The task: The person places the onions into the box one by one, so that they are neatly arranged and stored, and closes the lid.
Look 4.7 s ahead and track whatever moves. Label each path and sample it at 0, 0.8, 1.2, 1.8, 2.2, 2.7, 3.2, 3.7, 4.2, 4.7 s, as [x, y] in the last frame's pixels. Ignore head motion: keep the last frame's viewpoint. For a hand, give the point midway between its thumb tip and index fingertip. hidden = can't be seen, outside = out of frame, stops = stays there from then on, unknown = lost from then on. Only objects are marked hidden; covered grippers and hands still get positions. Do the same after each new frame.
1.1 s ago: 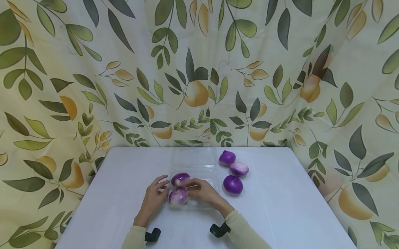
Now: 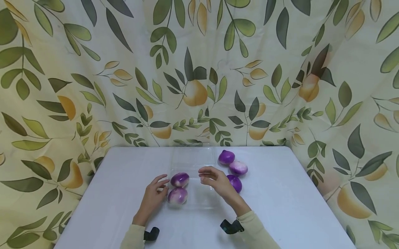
right hand: [207, 174] [219, 169] [228, 166] [240, 163] [245, 161] [252, 160] [255, 164] [257, 165] [252, 165] [248, 164]

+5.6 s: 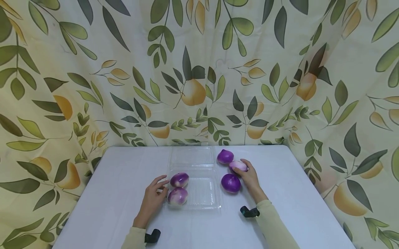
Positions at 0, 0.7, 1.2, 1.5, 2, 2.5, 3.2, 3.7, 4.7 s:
pale purple and white onion: [238, 167] [244, 167] [247, 165] [247, 163] [245, 162] [240, 162] [229, 169] [223, 176] [210, 185]
right hand: [245, 163] [252, 164] [255, 161] [255, 160] [252, 159] [248, 159] [235, 168] [229, 173] [216, 184]

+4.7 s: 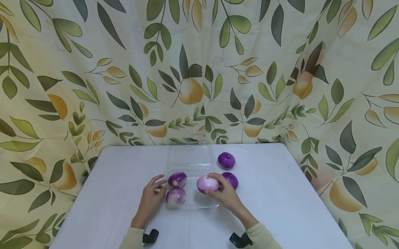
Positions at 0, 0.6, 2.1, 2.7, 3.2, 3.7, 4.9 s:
pale purple and white onion: [208, 184] [206, 186] [202, 197] [202, 194] [203, 190] stops
right hand: [214, 183] [211, 186] [205, 195] [208, 188] [214, 183] [220, 177] [238, 165]

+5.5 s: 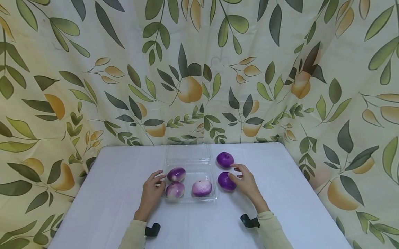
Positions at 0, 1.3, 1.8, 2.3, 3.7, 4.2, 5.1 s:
deep purple onion with pointed tip: [227, 181] [227, 180] [230, 177] [231, 174] [215, 173] [209, 175] [203, 172]
right hand: [236, 169] [231, 178] [234, 174] [235, 171] [220, 170] [213, 173] [206, 170]

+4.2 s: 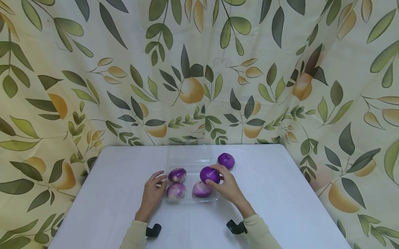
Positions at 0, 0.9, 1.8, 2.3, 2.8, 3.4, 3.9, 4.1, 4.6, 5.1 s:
deep purple onion with pointed tip: [210, 176] [204, 173] stops
right hand: [214, 174] [207, 171] [208, 170] [208, 169] [208, 170] [209, 170] [209, 169] [210, 169] [213, 163] [217, 159]

